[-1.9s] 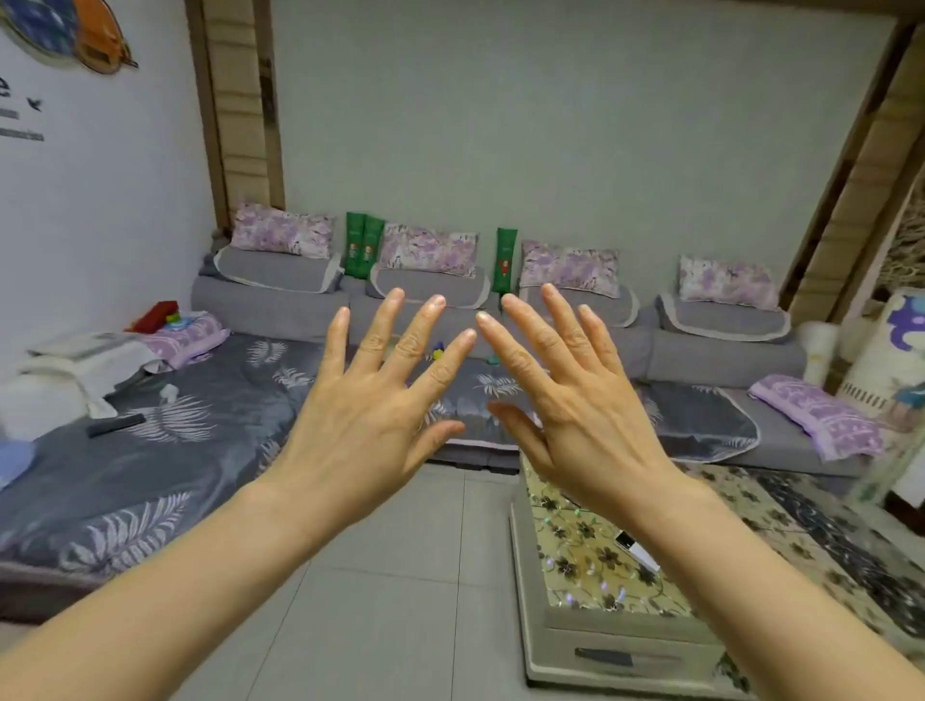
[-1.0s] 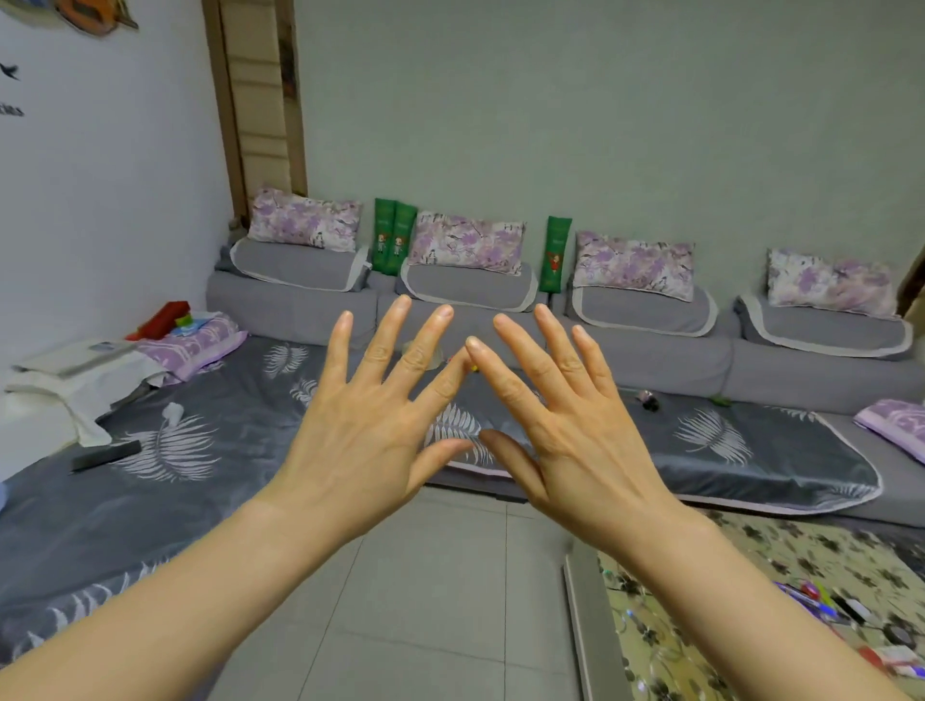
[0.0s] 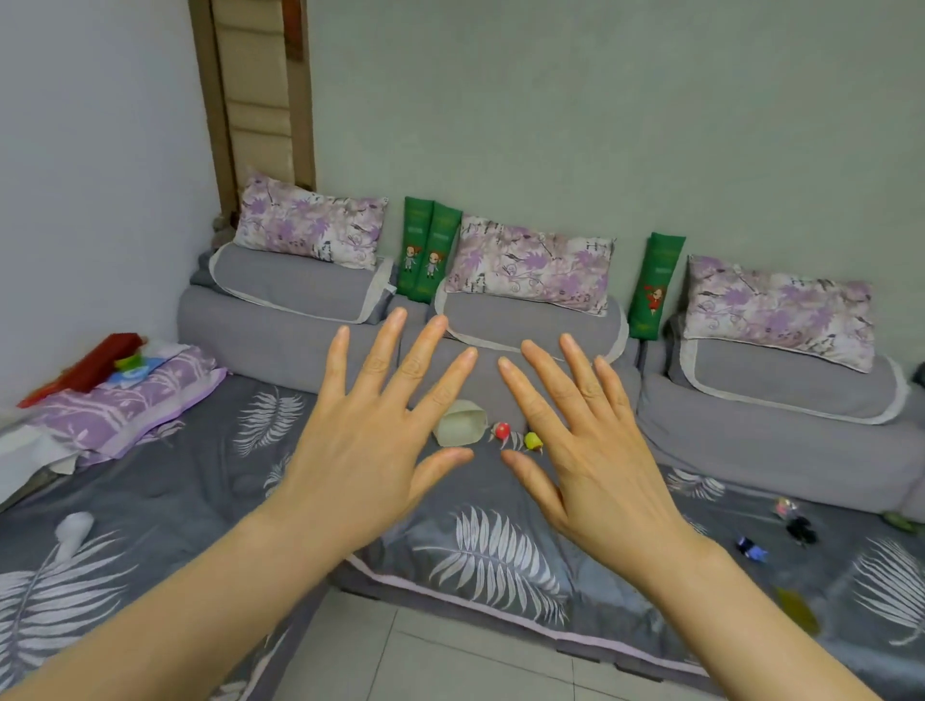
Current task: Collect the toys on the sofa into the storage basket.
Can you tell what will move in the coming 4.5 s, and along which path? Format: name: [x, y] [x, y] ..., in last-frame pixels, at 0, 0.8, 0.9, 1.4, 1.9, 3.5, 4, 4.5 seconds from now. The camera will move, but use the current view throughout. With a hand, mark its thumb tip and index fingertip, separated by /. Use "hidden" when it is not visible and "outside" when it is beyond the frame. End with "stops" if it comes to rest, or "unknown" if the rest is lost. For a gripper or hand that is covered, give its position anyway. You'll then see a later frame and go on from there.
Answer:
cream plastic basket: [460, 423] [460, 423] [460, 423] [460, 423] [460, 423] hidden hidden [503, 441]
purple cube: [534, 423] [534, 423] [534, 423] [534, 423] [534, 423] [534, 423] [534, 416] [492, 419]
left hand: [467, 448]/[466, 347] [449, 300]/[450, 269] [452, 300]/[452, 271] [455, 333]/[453, 318] [464, 397]/[458, 390] unknown
right hand: [507, 446]/[509, 359] [464, 299]/[468, 267] [467, 300]/[471, 271] [467, 329]/[472, 309] [467, 390]/[469, 379] unknown

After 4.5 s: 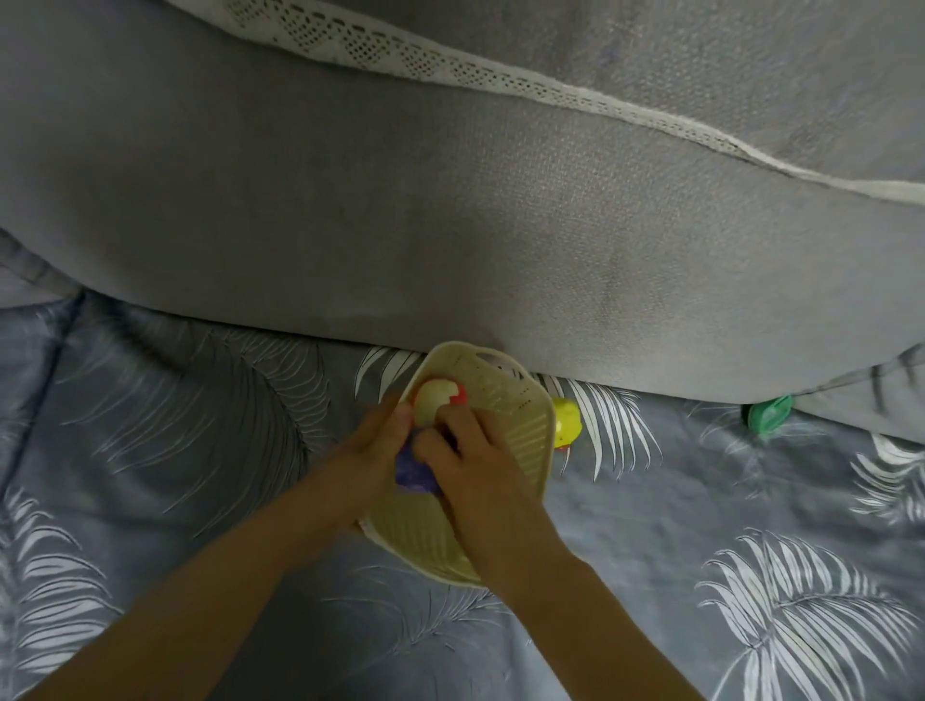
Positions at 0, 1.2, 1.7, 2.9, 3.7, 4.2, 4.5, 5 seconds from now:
cream plastic basket: [460, 463] [429, 503] [435, 482] outside outside outside outside outside
white and red cat toy: [438, 400] [461, 484] [466, 465] outside outside outside outside outside
purple cube: [415, 465] [409, 481] [416, 469] hidden outside outside outside outside
yellow round toy with red spot: [565, 422] [525, 421] [540, 383] hidden outside outside outside outside
left hand: [394, 424]/[415, 429] [347, 455]/[386, 393] [354, 441]/[386, 380] outside outside outside outside outside
right hand: [425, 484]/[419, 449] [510, 441]/[504, 400] [523, 406]/[532, 358] outside outside outside outside outside

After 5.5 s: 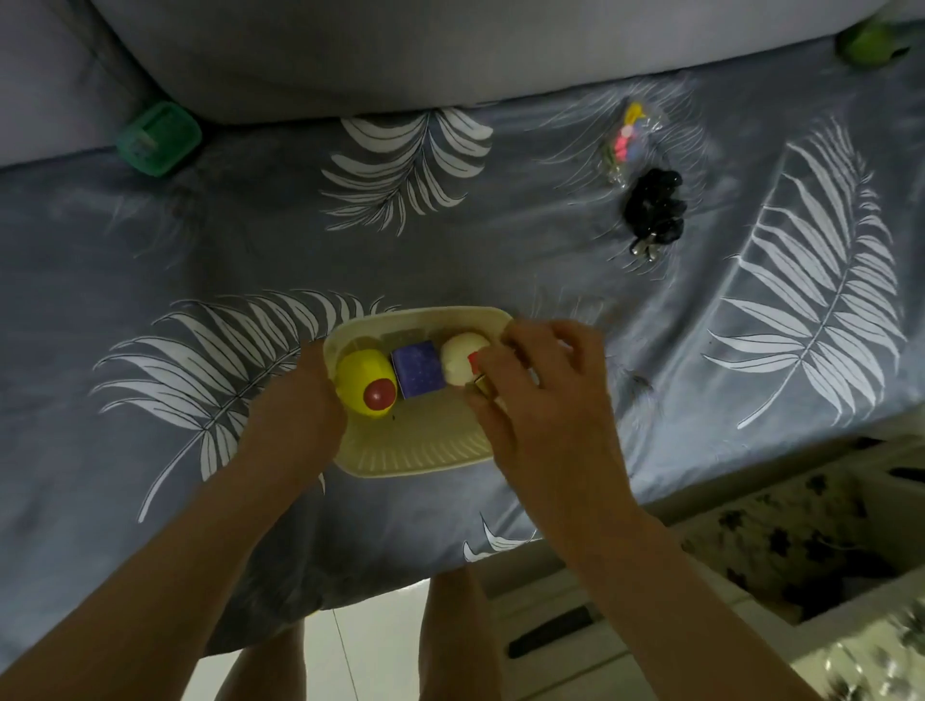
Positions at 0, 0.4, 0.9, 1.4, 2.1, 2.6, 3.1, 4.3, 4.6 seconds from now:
cream plastic basket: [422, 392] [405, 379] [379, 377] [376, 353] [191, 291] [141, 292] [178, 279] [572, 262] [576, 255]
white and red cat toy: [465, 360] [447, 343] [420, 338] [413, 309] [226, 238] [161, 251] [205, 235] [607, 234] [612, 229]
purple cube: [418, 369] [398, 354] [368, 351] [359, 325] [169, 266] [113, 275] [150, 257] [560, 235] [566, 230]
yellow round toy with red spot: [366, 382] [346, 371] [315, 365] [302, 342] [103, 296] [59, 298] [88, 281] [515, 234] [520, 229]
toy gold bar: [481, 383] [459, 399] [442, 388] [464, 340] [279, 276] [206, 288] [255, 257] [637, 282] [641, 276]
blue toy figure with black base: [526, 343] [526, 343] [508, 343] [396, 386] [238, 306] [182, 316] hidden [573, 286] [577, 281]
small green plastic case: [159, 139] [159, 139] [159, 139] [159, 139] [159, 139] [167, 185] [128, 317] [551, 293] [555, 290]
black scrunchie: [655, 208] [655, 208] [655, 208] [655, 208] [655, 208] [655, 208] [655, 208] [646, 212] [713, 133]
left hand: [343, 379]/[325, 350] [328, 365]/[305, 345] [291, 356]/[269, 339] [288, 337]/[258, 309] [36, 294]/[40, 276] [13, 286]/outside [38, 273]/[27, 235] [493, 214]/[480, 182] [504, 203]/[487, 178]
right hand: [471, 388]/[486, 360] [467, 382]/[460, 371] [506, 346]/[519, 316] [407, 409]/[397, 378] [205, 148]/[154, 120] [160, 162]/[138, 161] [182, 330]/[122, 308] [666, 224]/[655, 208] [737, 151]/[738, 133]

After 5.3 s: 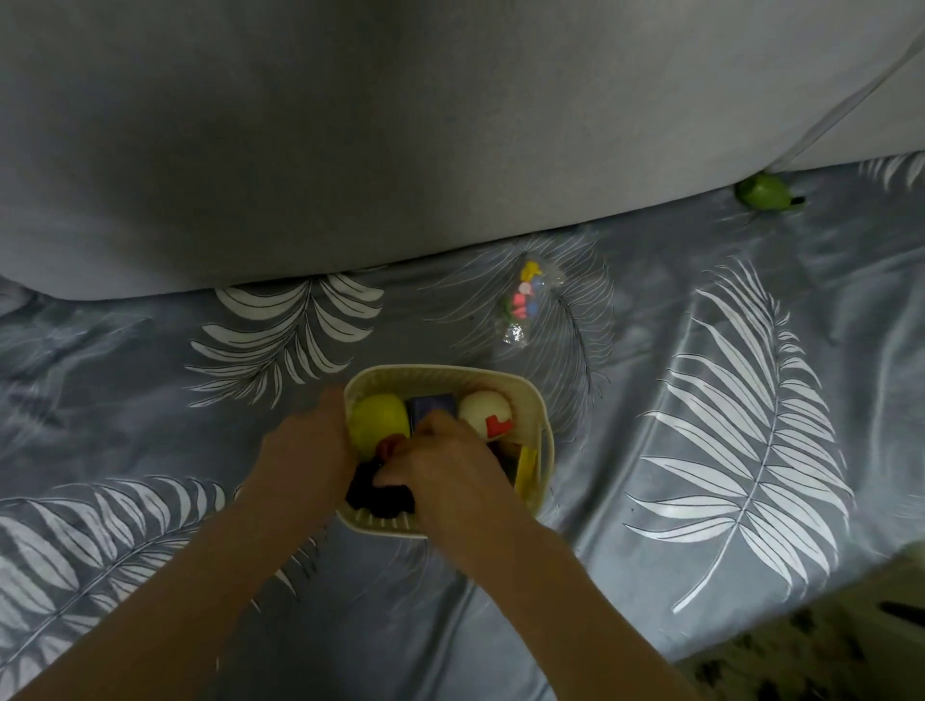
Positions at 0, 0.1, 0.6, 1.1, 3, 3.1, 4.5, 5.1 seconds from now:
cream plastic basket: [445, 451] [444, 450] [443, 449] [472, 447] outside hidden hidden outside
white and red cat toy: [487, 415] [486, 415] [483, 414] [507, 394] outside hidden hidden hidden
purple cube: [432, 411] [425, 433] [432, 418] [449, 408] outside hidden hidden hidden
yellow round toy with red spot: [379, 426] [379, 426] [380, 421] [392, 421] outside hidden hidden outside
toy gold bar: [522, 468] [520, 469] [511, 474] hidden outside hidden hidden hidden
blue toy figure with black base: [462, 465] [462, 464] [461, 463] hidden outside hidden hidden hidden
small green plastic case: [436, 484] [437, 484] [433, 480] [473, 507] outside hidden hidden outside
black scrunchie: [380, 491] [385, 486] [384, 482] [392, 497] outside hidden hidden outside
clear bag of colorful small toys: [525, 299] [525, 299] [511, 325] [440, 471] outside hidden hidden outside
green toy grenade: [766, 192] [766, 192] [766, 192] [766, 192] [766, 192] [766, 192] hidden [801, 264]
left hand: [354, 421]/[345, 386] [353, 415]/[344, 381] [346, 407]/[342, 372] [370, 424]/[358, 388] outside unknown
right hand: [396, 496]/[388, 502] [438, 446]/[416, 435] [521, 327]/[501, 306] [464, 468]/[460, 443] unknown

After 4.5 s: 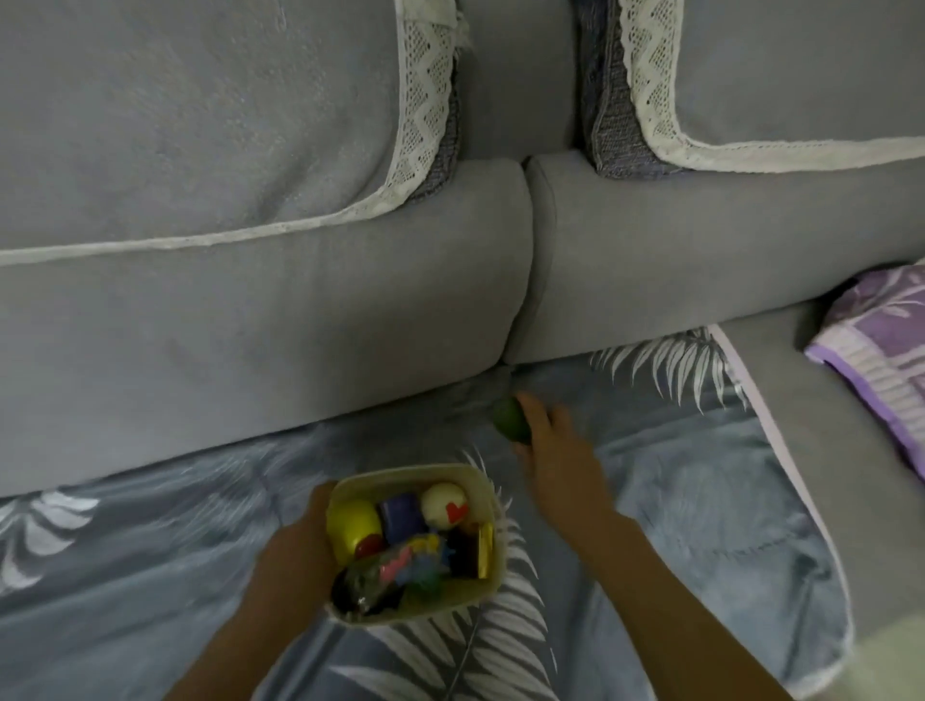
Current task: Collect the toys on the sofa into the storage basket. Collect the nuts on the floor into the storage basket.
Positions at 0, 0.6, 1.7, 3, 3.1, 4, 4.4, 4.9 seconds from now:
green toy grenade: hidden [428, 485] outside hidden hidden hidden hidden hidden

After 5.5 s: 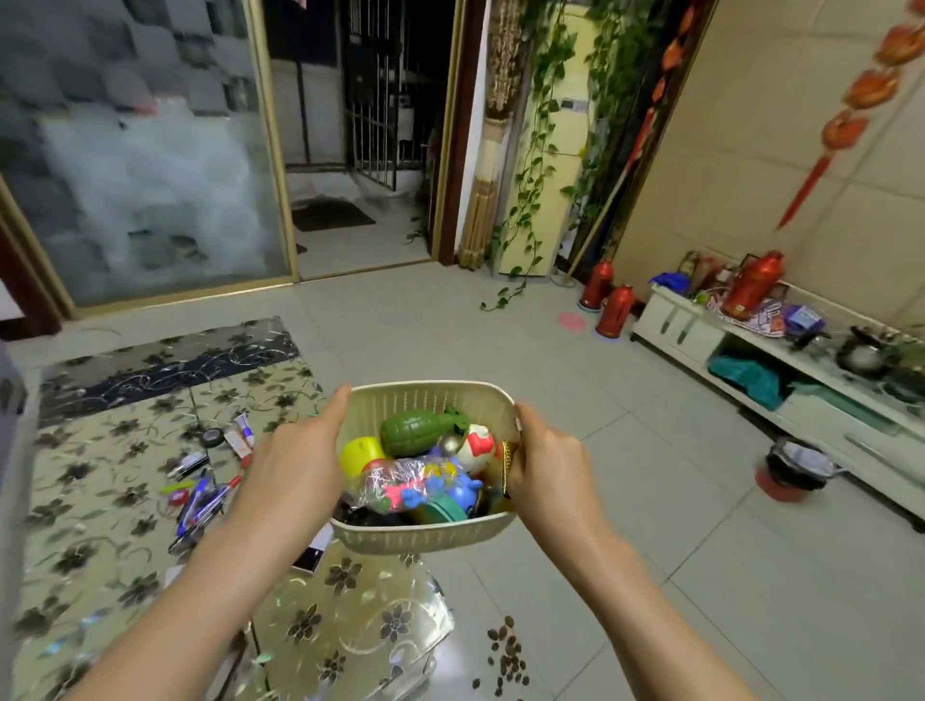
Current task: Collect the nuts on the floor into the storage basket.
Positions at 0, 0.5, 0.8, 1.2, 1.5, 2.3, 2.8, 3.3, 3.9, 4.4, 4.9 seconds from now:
cream plastic basket: [425, 467] [484, 368] [495, 334] [539, 361] [578, 400] [625, 673] outside outside outside stops
white and red cat toy: [474, 447] [513, 360] [512, 327] [530, 350] [559, 388] [589, 636] outside outside outside stops
purple cube: hidden hidden hidden [528, 365] [548, 441] [613, 681] outside outside outside stops
yellow round toy with red spot: [363, 458] [442, 362] [459, 331] [518, 377] [559, 423] outside outside outside outside stops
toy gold bar: [502, 468] [534, 375] [534, 338] [551, 352] [581, 383] [611, 616] [547, 688] outside stops
blue toy figure with black base: [461, 491] [507, 390] [513, 354] [551, 369] [589, 404] [630, 647] outside outside stops
small green plastic case: [441, 509] [495, 402] [506, 363] [556, 381] [599, 417] [653, 660] outside outside outside stops
black scrunchie: [369, 516] [449, 405] [471, 368] [545, 399] [596, 441] outside outside outside outside stops
clear bag of colorful small toys: [406, 486] [471, 380] [487, 346] [547, 374] [592, 413] [654, 697] outside outside outside stops
green toy grenade: [421, 432] [481, 342] [489, 312] [524, 346] [560, 389] [607, 676] outside outside outside stops
left hand: [302, 451]/[345, 364] [409, 355]/[427, 294] [433, 324]/[441, 267] [520, 373]/[497, 319] [573, 418]/[543, 366] outside unknown
right hand: [519, 448]/[505, 418] [556, 348]/[545, 337] [558, 308]/[544, 295] [581, 319]/[562, 312] [610, 350]/[591, 348] [621, 595]/[598, 595] unknown

